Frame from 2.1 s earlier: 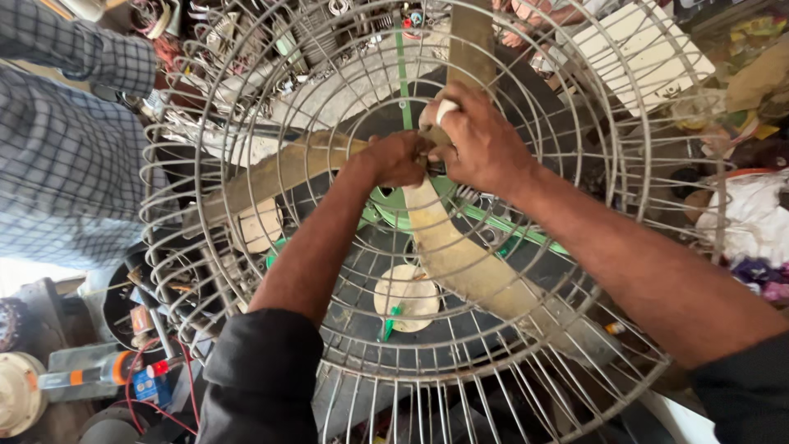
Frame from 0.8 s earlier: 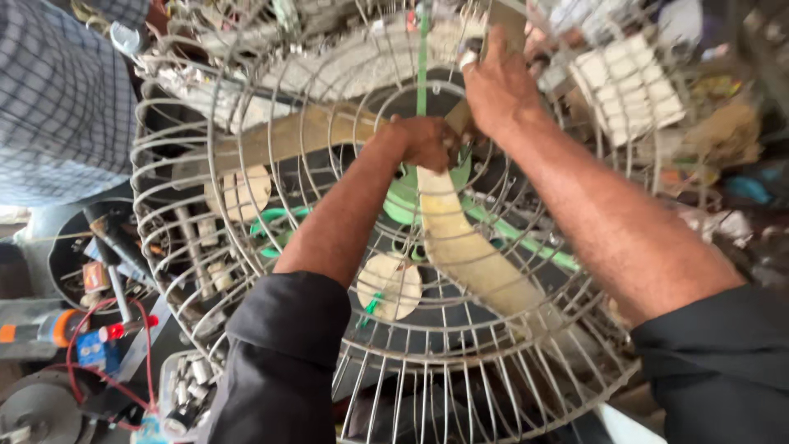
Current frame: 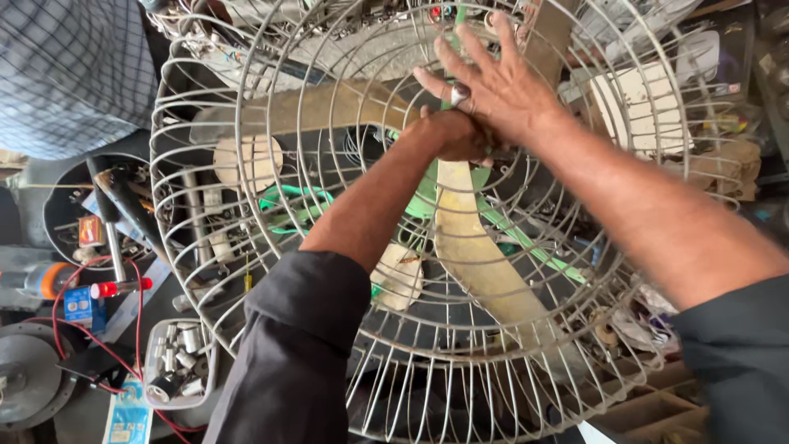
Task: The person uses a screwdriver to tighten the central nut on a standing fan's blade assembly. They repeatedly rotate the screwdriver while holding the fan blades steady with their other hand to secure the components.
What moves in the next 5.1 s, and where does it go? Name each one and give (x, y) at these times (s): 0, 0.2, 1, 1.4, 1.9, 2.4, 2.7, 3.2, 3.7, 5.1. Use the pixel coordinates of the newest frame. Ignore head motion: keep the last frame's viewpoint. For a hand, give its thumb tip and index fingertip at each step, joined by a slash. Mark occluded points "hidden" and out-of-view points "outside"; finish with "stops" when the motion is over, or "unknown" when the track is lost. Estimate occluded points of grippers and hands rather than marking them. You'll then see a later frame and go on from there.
three-blade fan with wire cage: (444, 166) (444, 162) (463, 158) (472, 155) (459, 164) (446, 163) (448, 165) (446, 165) (448, 167) (454, 168)
small metal wrench: hidden hidden (481, 131) (497, 135) (487, 143) (482, 148) (484, 149) hidden hidden hidden
left hand: (487, 161)/(492, 144) (495, 164)/(490, 151) (483, 139)/(480, 133) (481, 132)/(478, 133) (461, 174)/(495, 118) (449, 177)/(476, 145) (450, 179)/(477, 146) (450, 179)/(483, 145) (449, 179)/(482, 150) (498, 158)/(491, 151)
right hand: (509, 66)/(414, 71) (500, 149)/(415, 69) (510, 115)/(514, 89) (516, 132)/(514, 125) (507, 145)/(498, 143) (492, 154)/(498, 140) (496, 159)/(504, 148) (498, 150)/(505, 168) (484, 173)/(491, 167) (491, 81)/(456, 38)

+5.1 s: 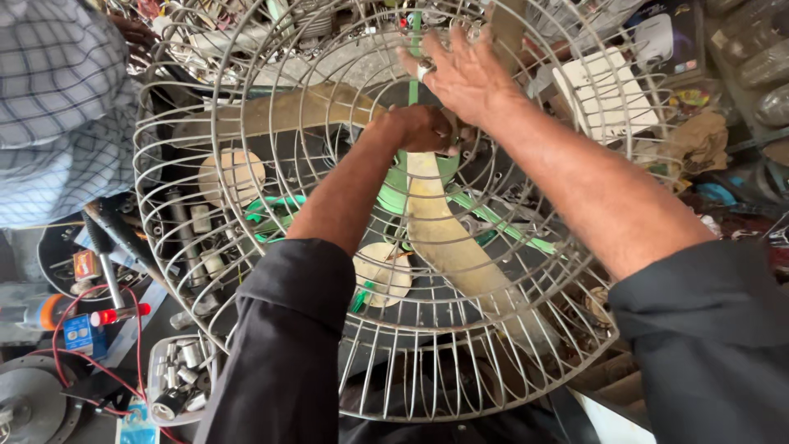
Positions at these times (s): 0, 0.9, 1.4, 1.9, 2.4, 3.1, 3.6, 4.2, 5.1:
three-blade fan with wire cage: (413, 166) (422, 163) (432, 159) (415, 158) (408, 165) (409, 167) (411, 163) (410, 165) (418, 163)
small metal wrench: hidden hidden (450, 123) (430, 136) (434, 144) hidden hidden hidden (445, 137)
left hand: (453, 153)/(447, 147) (444, 139)/(445, 142) (450, 145)/(446, 126) (416, 168)/(429, 148) (415, 172)/(440, 147) stops
right hand: (437, 81)/(398, 44) (490, 106)/(485, 86) (461, 120)/(453, 113) (450, 135)/(448, 139) (450, 147)/(445, 144) (458, 154)/(452, 162) (457, 148)/(443, 152) (460, 149)/(453, 161) (454, 136)/(458, 137)

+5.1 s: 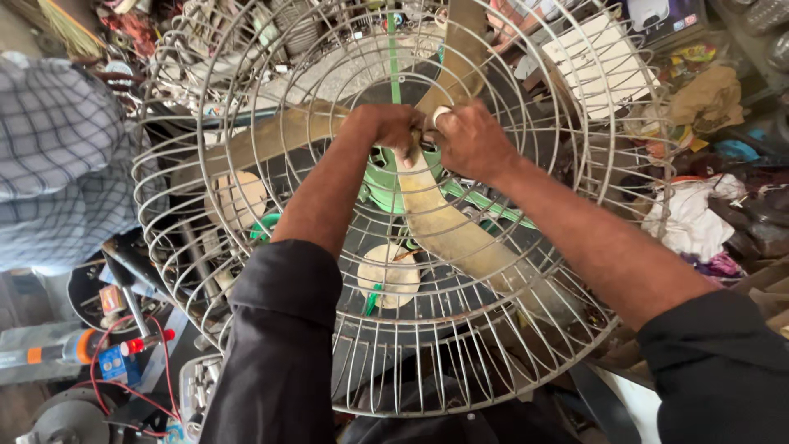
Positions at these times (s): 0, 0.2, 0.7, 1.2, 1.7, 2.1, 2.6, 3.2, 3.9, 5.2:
small metal wrench: (427, 133) (424, 132) hidden hidden hidden hidden hidden (419, 119) (413, 133) hidden
left hand: (404, 167)/(424, 144) (408, 165)/(422, 142) (443, 144)/(427, 134) (433, 150)/(426, 139) (439, 153)/(442, 131) (434, 152)/(436, 141) (429, 145)/(424, 131) (411, 153)/(419, 111) (403, 165)/(419, 141) (408, 159)/(417, 148)
right hand: (432, 132)/(437, 132) (445, 132)/(443, 72) (449, 112)/(446, 64) (432, 82)/(379, 30) (443, 127)/(350, 67) (438, 99)/(423, 56) (450, 85)/(444, 70) (428, 115)/(421, 116) (434, 130)/(422, 132) (432, 148)/(417, 157)

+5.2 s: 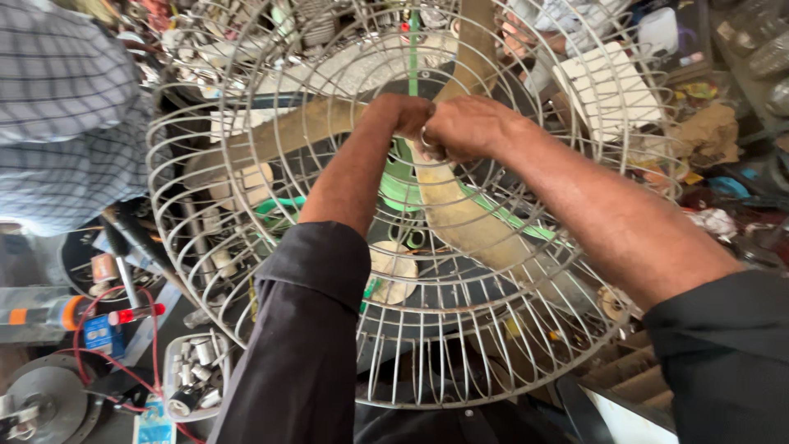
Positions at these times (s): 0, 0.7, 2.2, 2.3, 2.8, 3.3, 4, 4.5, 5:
three-blade fan with wire cage: (413, 154) (418, 157) (384, 140) (385, 141) (426, 160) (410, 162) (421, 150) (425, 160) (436, 158)
left hand: (426, 159)/(434, 149) (418, 160)/(442, 144) (427, 138)/(423, 122) (437, 141)/(434, 125) (463, 148)/(458, 137) (456, 157)/(459, 121) (452, 153)/(461, 131) (465, 134)/(464, 127) (449, 126)/(446, 114)

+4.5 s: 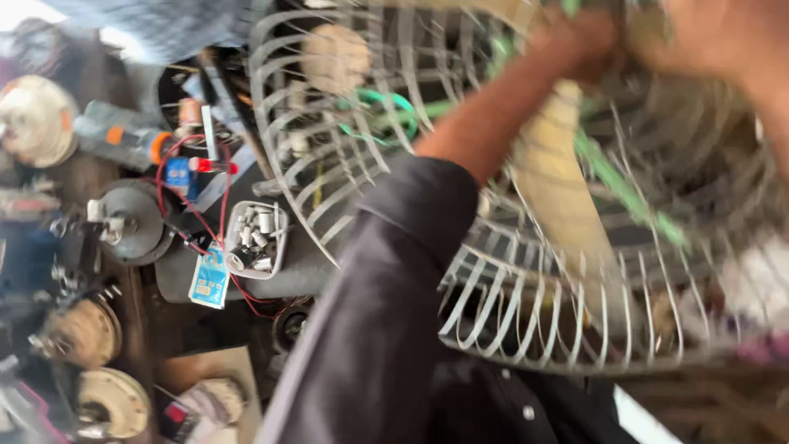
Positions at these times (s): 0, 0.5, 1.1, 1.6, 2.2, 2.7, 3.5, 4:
three-blade fan with wire cage: (549, 86) (569, 86) (587, 85) (547, 95) (541, 95) (542, 85) (565, 86) (567, 86)
small metal wrench: hidden (632, 54) (645, 48) (602, 64) (609, 66) hidden hidden hidden
left hand: (610, 67)/(613, 56) (605, 47)/(609, 30) (603, 79)/(620, 50) (548, 97)/(590, 70) (554, 99)/(591, 74) (553, 95)/(589, 74) (560, 95)/(593, 70) (583, 71)/(583, 56)

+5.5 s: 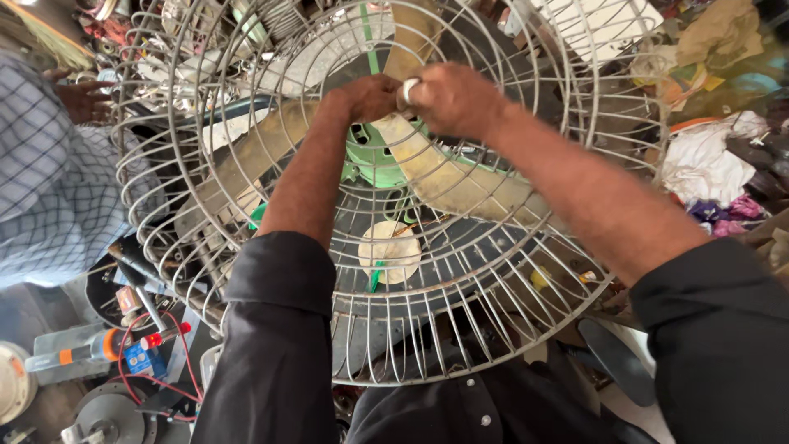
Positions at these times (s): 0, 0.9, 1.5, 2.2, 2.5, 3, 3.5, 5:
three-blade fan with wire cage: (388, 130) (376, 138) (367, 142) (380, 136) (382, 129) (388, 117) (376, 131) (371, 138)
small metal wrench: hidden hidden hidden hidden hidden (400, 86) (388, 97) (391, 108)
left hand: (411, 109)/(406, 105) (407, 116)/(412, 106) (408, 119)/(415, 102) (405, 120)/(404, 104) (392, 104)/(392, 96) (388, 96)/(384, 88) (382, 135)/(394, 113) (385, 138)/(401, 112)
right hand: (419, 102)/(411, 105) (381, 46)/(349, 30) (396, 89)/(297, 91) (428, 71)/(402, 23) (435, 71)/(429, 40) (400, 69)/(390, 59) (399, 100)/(390, 94) (401, 117)/(394, 112)

